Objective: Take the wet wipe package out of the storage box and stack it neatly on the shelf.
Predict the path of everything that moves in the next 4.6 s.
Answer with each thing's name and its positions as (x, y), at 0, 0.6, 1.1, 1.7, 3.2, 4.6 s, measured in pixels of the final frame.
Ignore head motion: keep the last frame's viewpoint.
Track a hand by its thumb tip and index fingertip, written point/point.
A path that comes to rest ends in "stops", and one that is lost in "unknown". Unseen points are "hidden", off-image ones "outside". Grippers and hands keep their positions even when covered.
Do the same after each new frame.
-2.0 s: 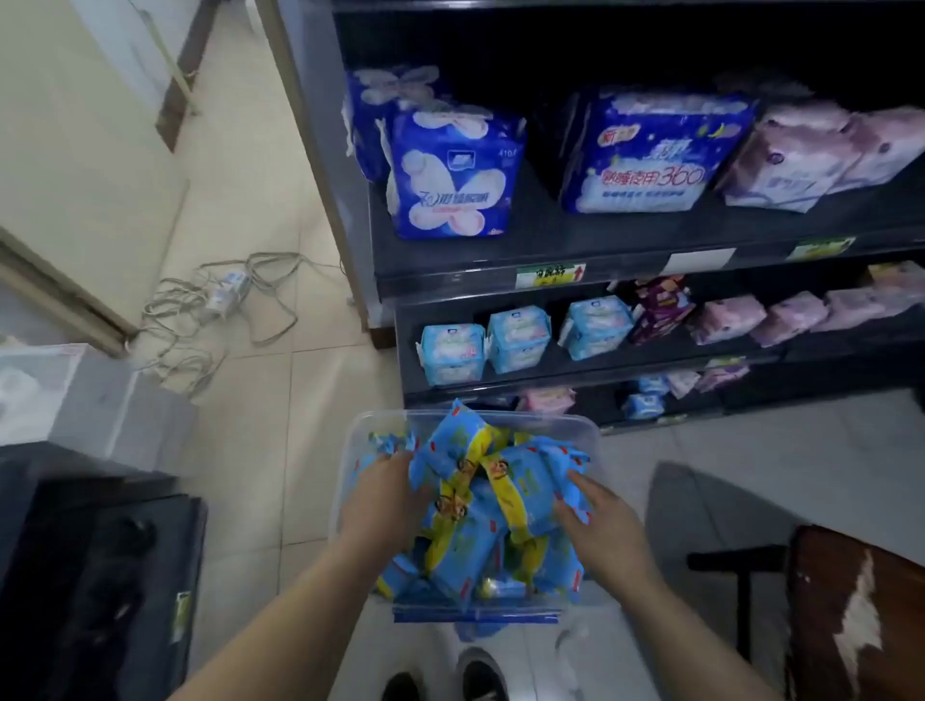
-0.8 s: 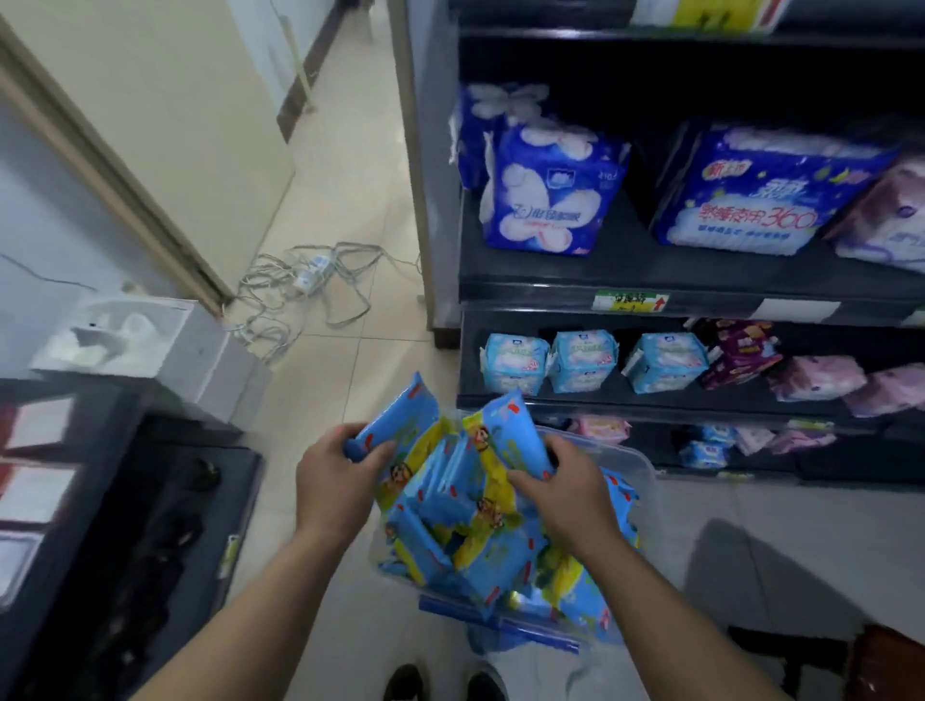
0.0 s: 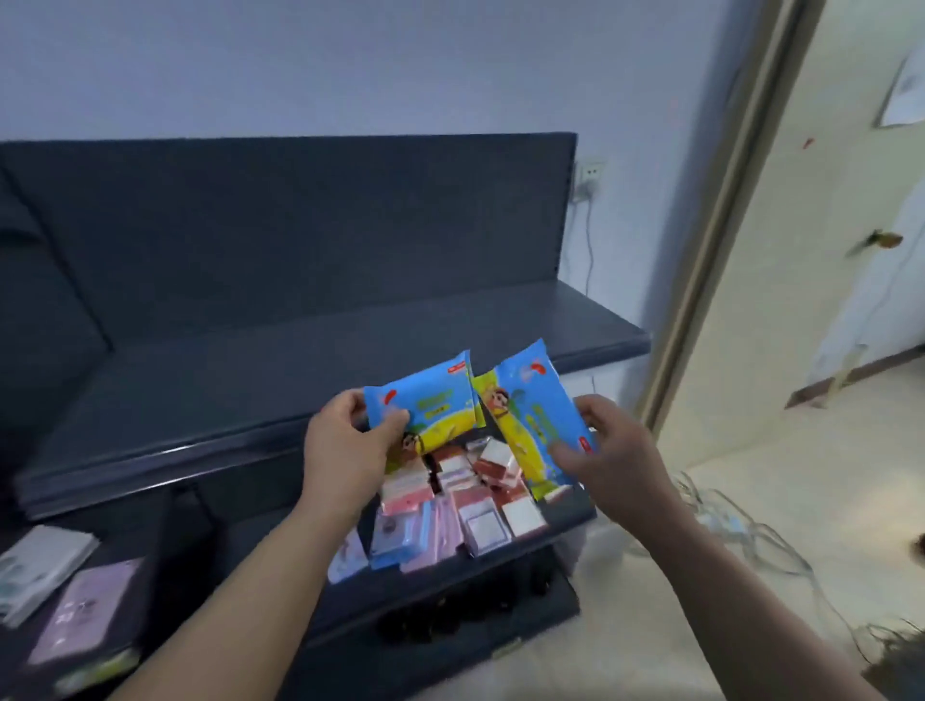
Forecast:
blue and yellow wet wipe pack: (426, 408) (155, 303) (170, 308) (167, 293) stops
blue and yellow wet wipe pack: (532, 416) (308, 310) (270, 308) (229, 341) (225, 324) (225, 324)
left hand: (405, 407)/(395, 398) (137, 304)/(136, 297) (146, 311)/(147, 309) (115, 321)/(115, 316) (449, 420)/(461, 399) outside
right hand: (552, 447)/(558, 424) (275, 307)/(278, 292) (245, 296)/(241, 282) (209, 314)/(208, 298) (488, 451)/(516, 421) outside

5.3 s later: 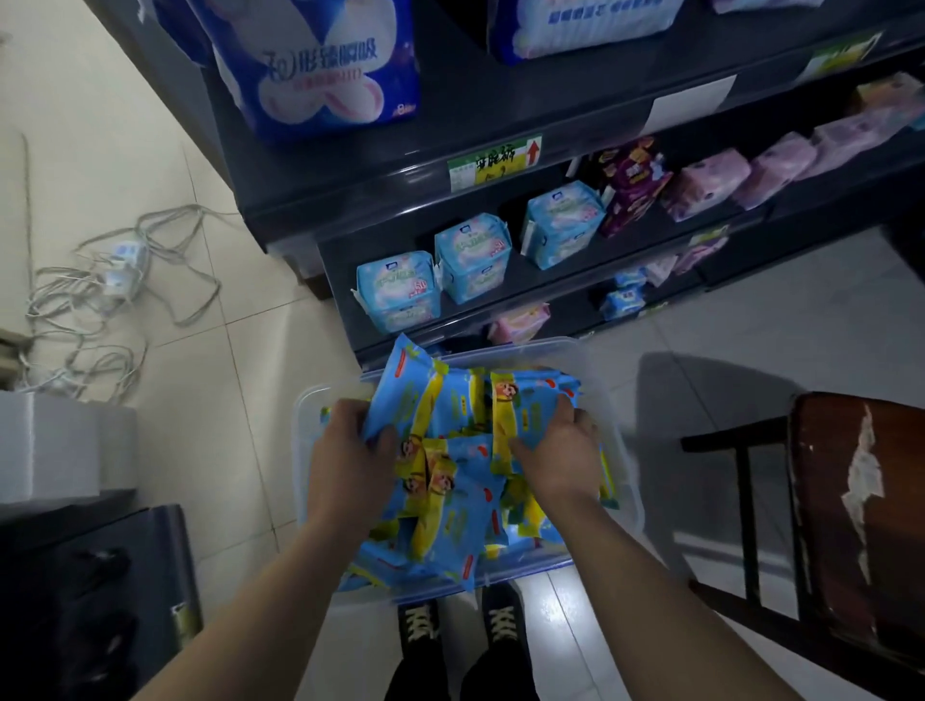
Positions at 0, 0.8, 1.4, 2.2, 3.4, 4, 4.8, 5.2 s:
blue and yellow wet wipe pack: (409, 393) outside hidden hidden hidden hidden hidden hidden
blue and yellow wet wipe pack: (532, 416) (246, 409) hidden hidden hidden hidden hidden hidden
left hand: (387, 425)/(376, 418) outside unknown
right hand: (511, 438)/(563, 399) (294, 438)/(311, 422) unknown

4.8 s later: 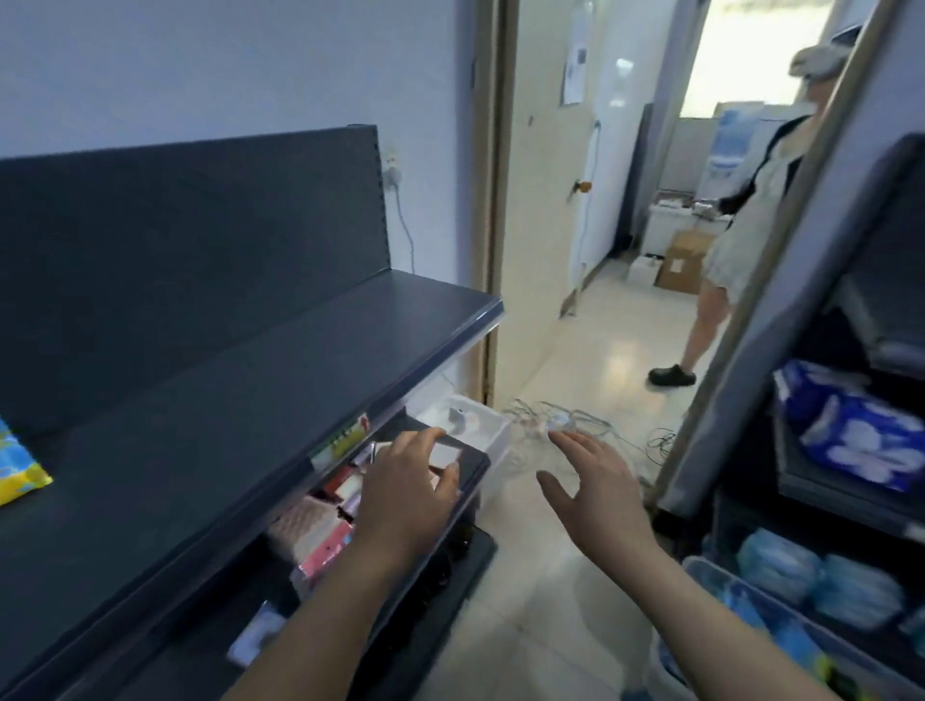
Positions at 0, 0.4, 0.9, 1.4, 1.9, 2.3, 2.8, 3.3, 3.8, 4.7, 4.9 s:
blue and yellow wet wipe pack: hidden hidden hidden hidden (798, 700) (809, 671) (779, 587) (671, 494) (401, 456) outside outside
blue and yellow wet wipe pack: hidden hidden hidden outside outside outside (869, 657) (771, 504) (495, 412) (114, 410) (78, 413)
left hand: (453, 456)/(444, 426) (713, 502)/(698, 468) (827, 582)/(816, 559) (824, 657)/(841, 645) outside/(794, 700) (813, 655)/(800, 636) (779, 577)/(768, 565) (670, 485)/(666, 478) (389, 464)/(374, 455) outside outside
right hand: (540, 472)/(547, 432) (820, 548)/(826, 509) outside outside outside outside (888, 671)/(902, 686) (805, 517)/(817, 522) (534, 432)/(546, 430) (112, 420)/(121, 414) (77, 415)/(81, 405)

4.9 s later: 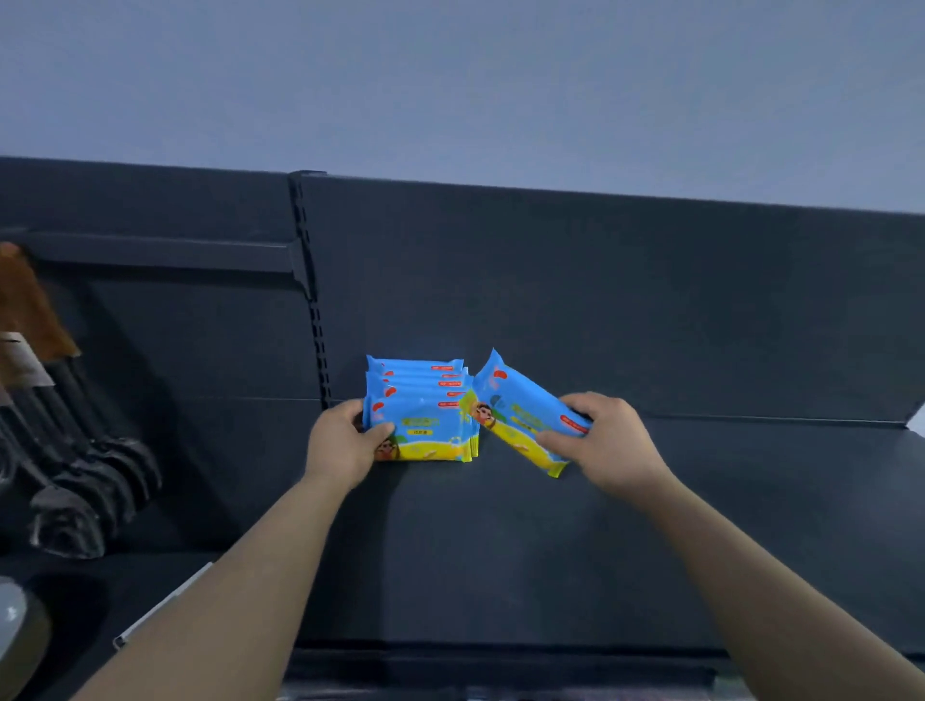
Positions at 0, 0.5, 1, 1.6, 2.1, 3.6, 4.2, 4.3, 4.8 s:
blue and yellow wet wipe pack: (421, 425) (417, 407) (425, 404) stops
blue and yellow wet wipe pack: (523, 413) (451, 443) (436, 444) (434, 420) stops
left hand: (391, 424)/(386, 408) (363, 428)/(361, 410) (375, 455)/(364, 425) (524, 587)/(521, 532) outside unknown
right hand: (541, 440)/(550, 434) (473, 446)/(479, 413) (463, 450)/(499, 383) (595, 655)/(643, 578) outside unknown

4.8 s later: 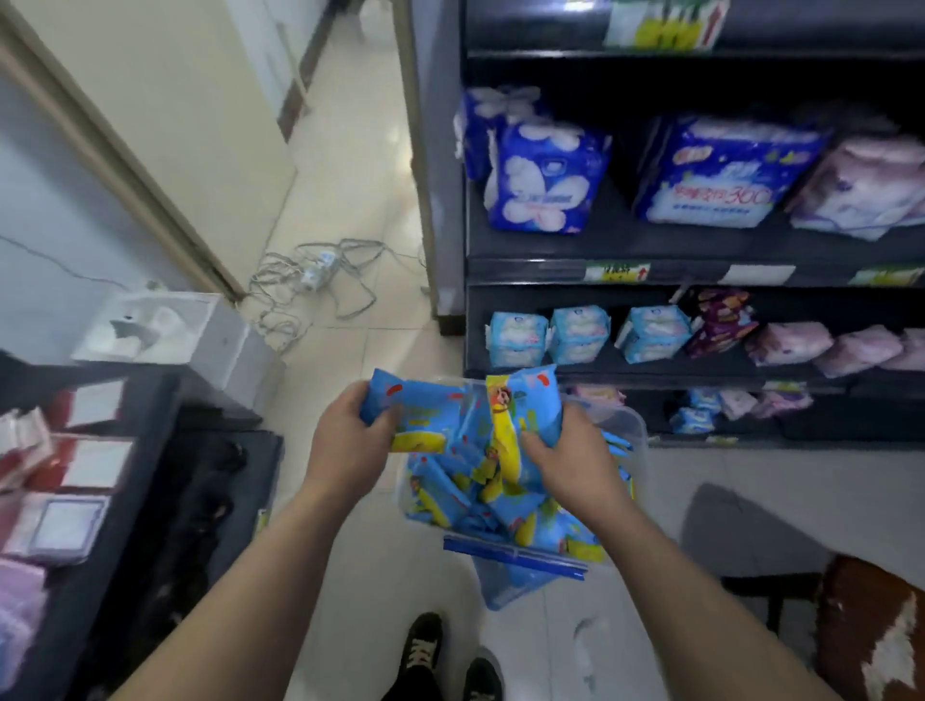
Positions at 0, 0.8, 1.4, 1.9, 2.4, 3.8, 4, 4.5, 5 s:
blue and yellow wet wipe pack: (522, 419) outside hidden hidden hidden hidden hidden hidden hidden
right hand: (523, 430)/(542, 426) outside unknown

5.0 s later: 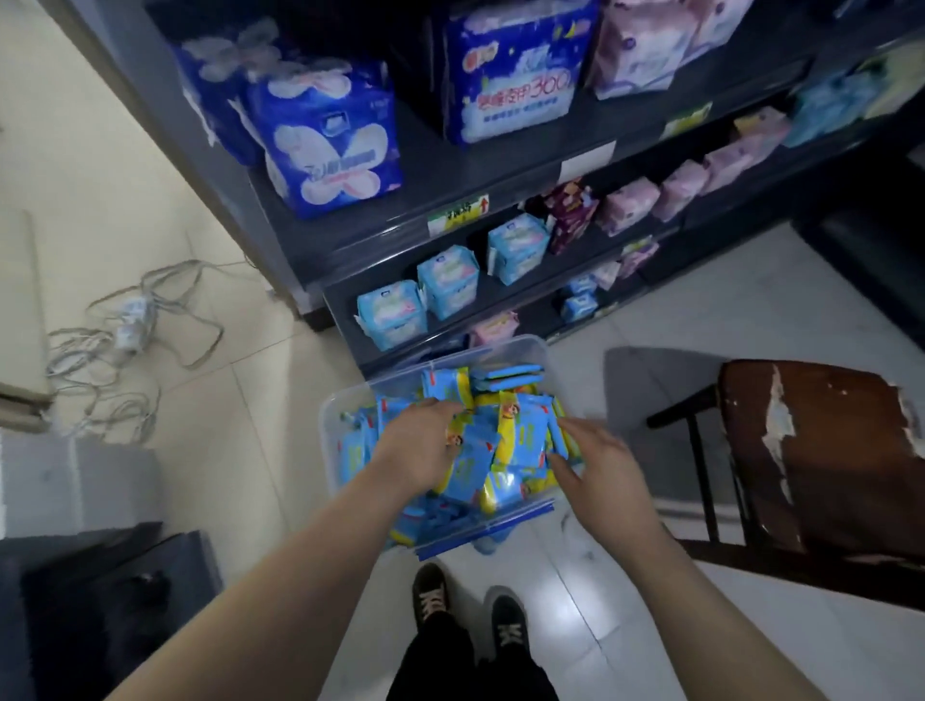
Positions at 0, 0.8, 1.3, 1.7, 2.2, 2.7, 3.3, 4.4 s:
blue and yellow wet wipe pack: hidden (460, 439) (427, 409) (349, 421) outside hidden hidden hidden
blue and yellow wet wipe pack: (523, 431) (523, 429) (519, 425) (447, 394) (117, 567) hidden hidden hidden
left hand: (457, 441)/(459, 402) (463, 429)/(461, 410) (421, 404)/(411, 394) (337, 419)/(329, 406) outside unknown
right hand: (551, 461)/(554, 426) (525, 449)/(544, 432) (505, 440)/(534, 430) (455, 410)/(471, 397) (169, 573)/(165, 526) unknown

